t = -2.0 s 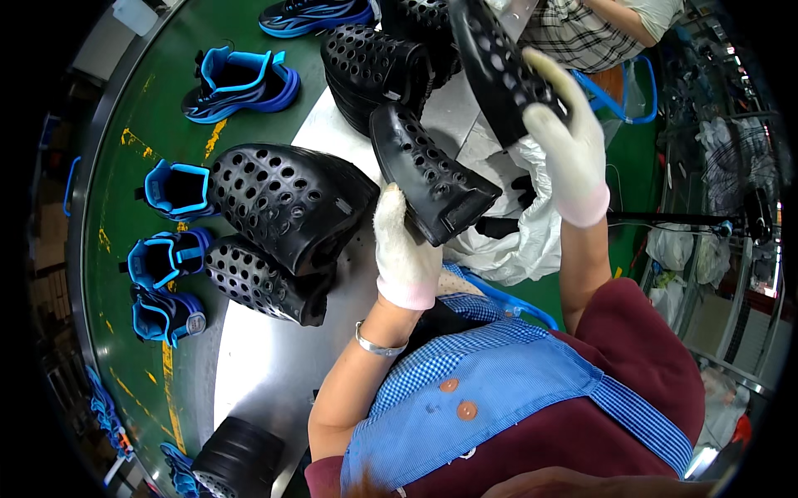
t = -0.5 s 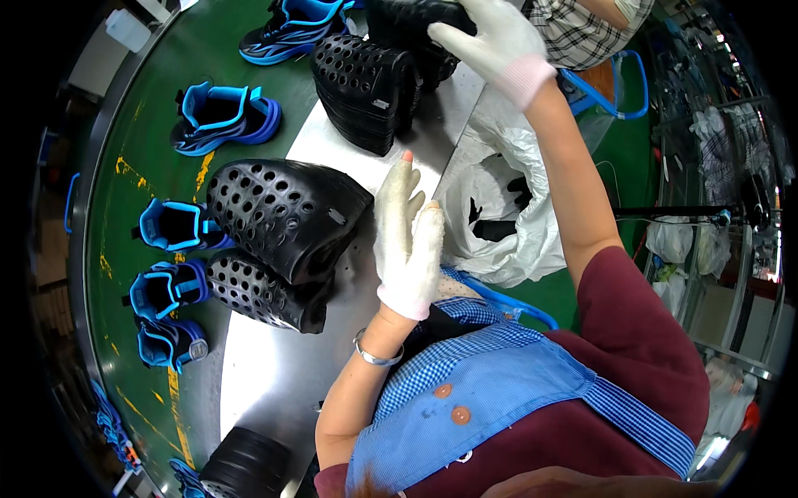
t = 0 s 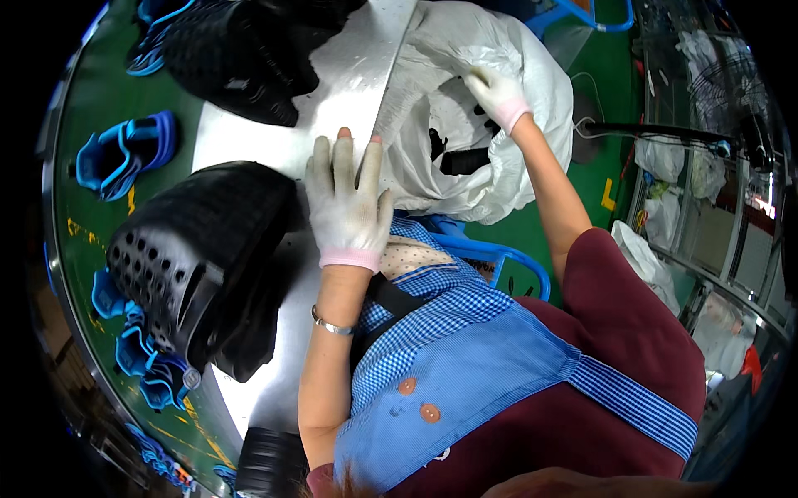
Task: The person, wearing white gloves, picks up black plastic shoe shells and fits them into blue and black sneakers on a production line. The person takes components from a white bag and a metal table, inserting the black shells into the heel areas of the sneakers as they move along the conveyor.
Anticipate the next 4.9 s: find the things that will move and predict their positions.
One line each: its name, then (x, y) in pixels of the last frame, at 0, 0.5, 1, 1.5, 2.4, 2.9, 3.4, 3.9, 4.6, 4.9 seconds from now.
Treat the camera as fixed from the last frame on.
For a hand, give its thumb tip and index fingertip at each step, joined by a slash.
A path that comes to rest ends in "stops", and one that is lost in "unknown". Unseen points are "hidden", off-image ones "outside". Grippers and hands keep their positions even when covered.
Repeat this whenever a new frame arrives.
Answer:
black perforated shoe shell: hidden (432, 150) (432, 157) (466, 137) (347, 148) (241, 71) (248, 89) (223, 5) (231, 16) (231, 16)
left hand: (379, 193)/(377, 144) (373, 177)/(379, 135) (374, 182)/(380, 141) (379, 176)/(382, 133) (310, 176)/(317, 134) (275, 177)/(285, 127) (256, 153)/(293, 114) (203, 52)/(216, 22) (311, 87)/(252, 63) (353, 131)/(315, 93)
right hand: (467, 79)/(469, 70) (451, 152)/(457, 147) (436, 152)/(429, 144) (479, 144)/(476, 142) (397, 241)/(398, 129) outside (313, 63)/outside outside (254, 13)/outside outside

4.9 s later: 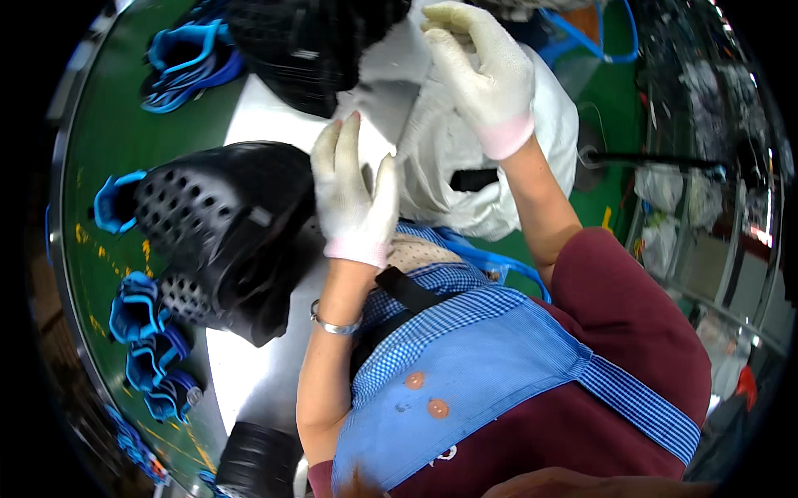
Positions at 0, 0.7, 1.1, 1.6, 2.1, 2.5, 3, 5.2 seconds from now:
stack of black shoe shells: hidden (509, 120) (509, 120) (511, 123) (508, 127) (493, 128) (482, 158) hidden
large white woven bag: (486, 143) (486, 143) (486, 143) (486, 143) (486, 143) (486, 143) (486, 143) (467, 151)
blue and black sneaker with tag: (171, 397) (171, 397) (171, 397) (171, 397) (171, 397) (171, 397) (171, 397) (187, 388)
left hand: (388, 158)/(354, 116) (394, 184)/(400, 129) (390, 184)/(403, 121) (382, 185)/(391, 125) (387, 185)/(397, 127) (395, 174)/(402, 123) (439, 218)/(479, 171) (180, 386)/(175, 381)
right hand: (433, 34)/(436, 11) (425, 163)/(420, 162) (386, 151)/(383, 151) (510, 129)/(513, 126) (512, 137)/(513, 137) (499, 147)/(495, 151) (476, 164)/(477, 179) (481, 46)/(482, 34)

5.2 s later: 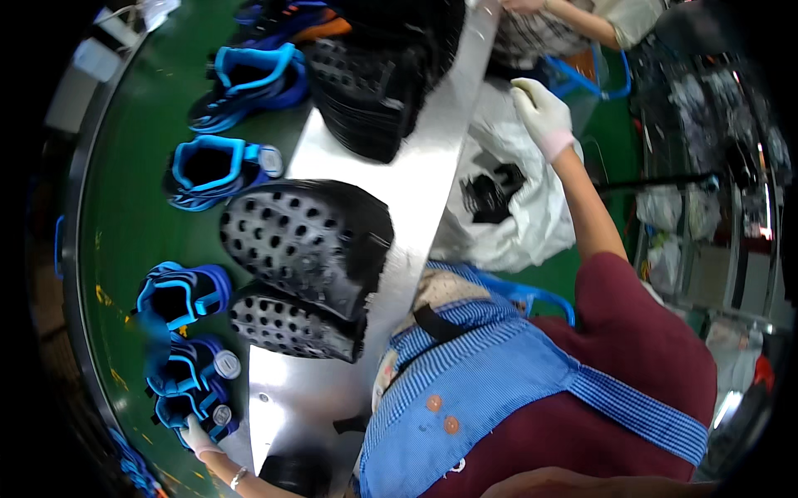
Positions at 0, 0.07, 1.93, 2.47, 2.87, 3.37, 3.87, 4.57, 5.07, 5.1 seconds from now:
stack of black shoe shells: hidden hidden hidden hidden hidden (500, 218) (496, 183) (479, 197) (436, 37) (428, 31)
large white woven bag: (505, 187) (521, 190) (516, 180) stops
blue and black sneaker with tag: (193, 416) (180, 388) hidden hidden hidden hidden (171, 352) stops
left hand: (187, 412)/(181, 407) (180, 394)/(175, 388) (146, 327)/(149, 336) (152, 326)/(155, 334) (151, 339)/(154, 347) (155, 334)/(155, 342) (428, 345)/(421, 291) (472, 253)/(451, 209) (483, 206)/(406, 135) (484, 206)/(404, 135)
right hand: (517, 93)/(516, 82) (527, 110)/(527, 103) (477, 235)/(480, 227) (471, 243)/(476, 243) (478, 247)/(479, 241) (515, 210)/(513, 200) (544, 171)/(536, 150) (545, 276)/(527, 154) (474, 105)/(494, 16) (463, 90)/(487, 6)

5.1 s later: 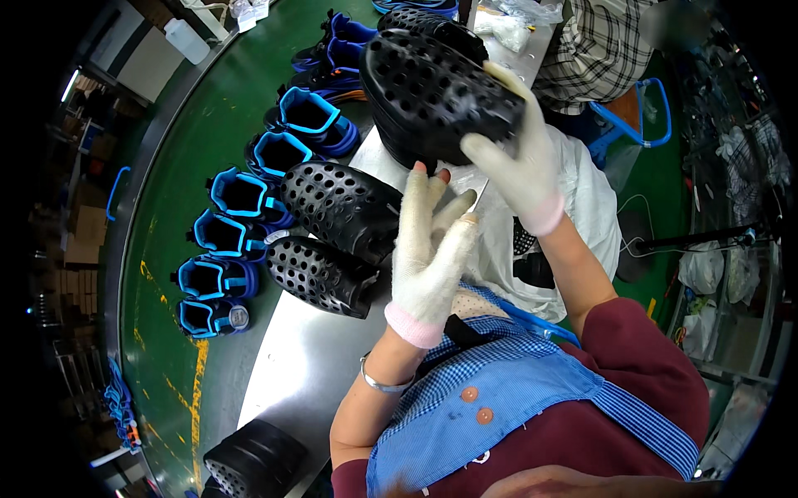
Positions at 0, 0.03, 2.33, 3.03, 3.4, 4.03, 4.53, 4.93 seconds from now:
black perforated shoe shell: hidden hidden (288, 109) (249, 406) (237, 403) (217, 347) (192, 319) (200, 324)
blue and black sneaker with tag: (211, 317) (211, 317) (211, 317) (211, 317) (211, 317) (211, 317) (203, 325) (205, 336)
left hand: (467, 223)/(422, 167) (470, 223)/(421, 168) (325, 338)/(319, 275) (237, 418)/(220, 401) (210, 418)/(208, 401) (237, 366)/(237, 350) (230, 323)/(215, 323) (234, 318)/(231, 320)
right hand: (466, 145)/(486, 72) (460, 134)/(480, 64) (386, 126)/(341, 77) (284, 410)/(272, 387) (273, 404)/(265, 382) (225, 343)/(230, 313) (194, 310)/(194, 282) (210, 327)/(211, 317)

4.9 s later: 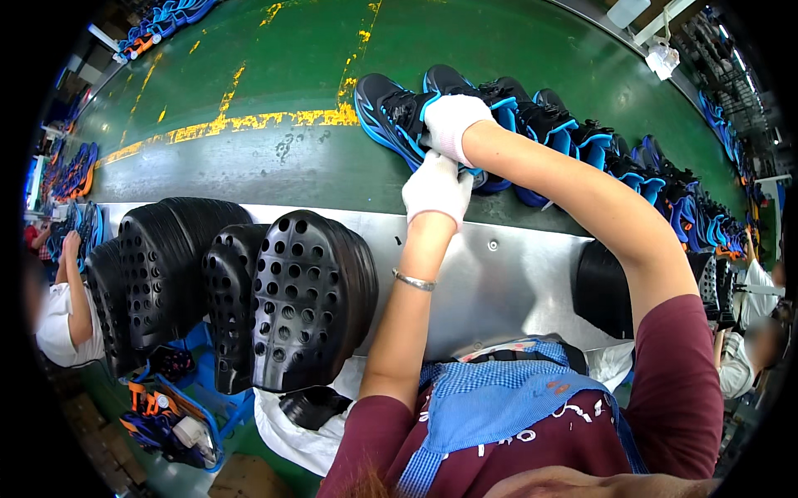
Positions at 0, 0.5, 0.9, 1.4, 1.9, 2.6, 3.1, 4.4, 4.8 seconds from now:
black perforated shoe shell: hidden hidden hidden hidden (732, 295) (730, 290) (727, 288) (509, 175) (491, 139)
blue and black sneaker with tag: (399, 124) (396, 126) (408, 121) (362, 122) stops
blue and black sneaker: (459, 100) (459, 100) (459, 100) (459, 100) (461, 124) (436, 125) (427, 120) (477, 107) (451, 113)
left hand: (470, 172)/(453, 164) (465, 175)/(448, 175) (453, 175)/(433, 182) (466, 157)/(447, 127) (483, 159)/(460, 148) (456, 163)/(441, 137) (452, 150)/(435, 127) (512, 170)/(513, 158) (485, 177)/(465, 149)
right hand: (434, 137)/(438, 131) (416, 126)/(422, 126) (459, 143)/(465, 133) (747, 281)/(750, 273) (733, 320)/(745, 313) (729, 316)/(735, 304) (719, 302)/(728, 296) (548, 211)/(566, 195) (520, 139)/(538, 138)

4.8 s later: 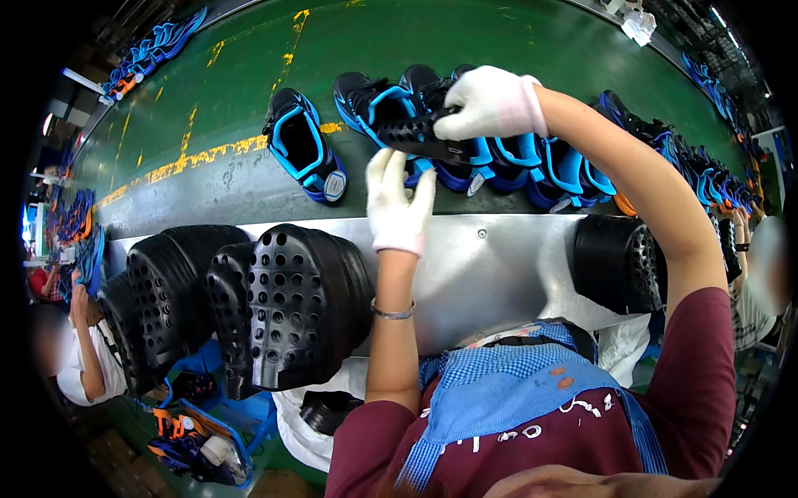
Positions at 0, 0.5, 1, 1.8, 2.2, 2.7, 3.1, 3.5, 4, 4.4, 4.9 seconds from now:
blue and black sneaker with tag: (303, 146) (303, 146) (303, 146) (303, 146) (303, 146) (303, 146) (303, 146) (303, 146) (303, 146) (303, 146) (281, 147)
blue and black sneaker: (380, 118) (374, 118) (376, 113) (380, 126) (380, 126) (380, 126) (380, 126) (380, 126) (380, 126) (380, 126) (346, 131)
blue and black sneaker with tag: (446, 124) (446, 124) (446, 124) (504, 125) (505, 136) (493, 133) (486, 133) stops
blue and black sneaker: (509, 152) (509, 152) (509, 152) (548, 124) (544, 130) stops
left hand: (427, 171)/(404, 148) (431, 157)/(409, 165) (421, 154)/(409, 163) (542, 182)/(522, 165) (511, 118)/(487, 98) (493, 93)/(479, 96) (491, 154)/(466, 130) (488, 165)/(471, 145) (491, 180)/(474, 158) (498, 175)/(480, 154) (319, 109)/(272, 117)
right hand: (444, 128)/(470, 123) (377, 130)/(384, 125) (386, 115)/(391, 113) (570, 165)/(570, 148) (676, 215)/(674, 197) (701, 272)/(702, 262) (742, 294)/(746, 284) (732, 269)/(739, 257) (668, 308)/(679, 278) (674, 301)/(683, 274) (673, 281)/(677, 248)

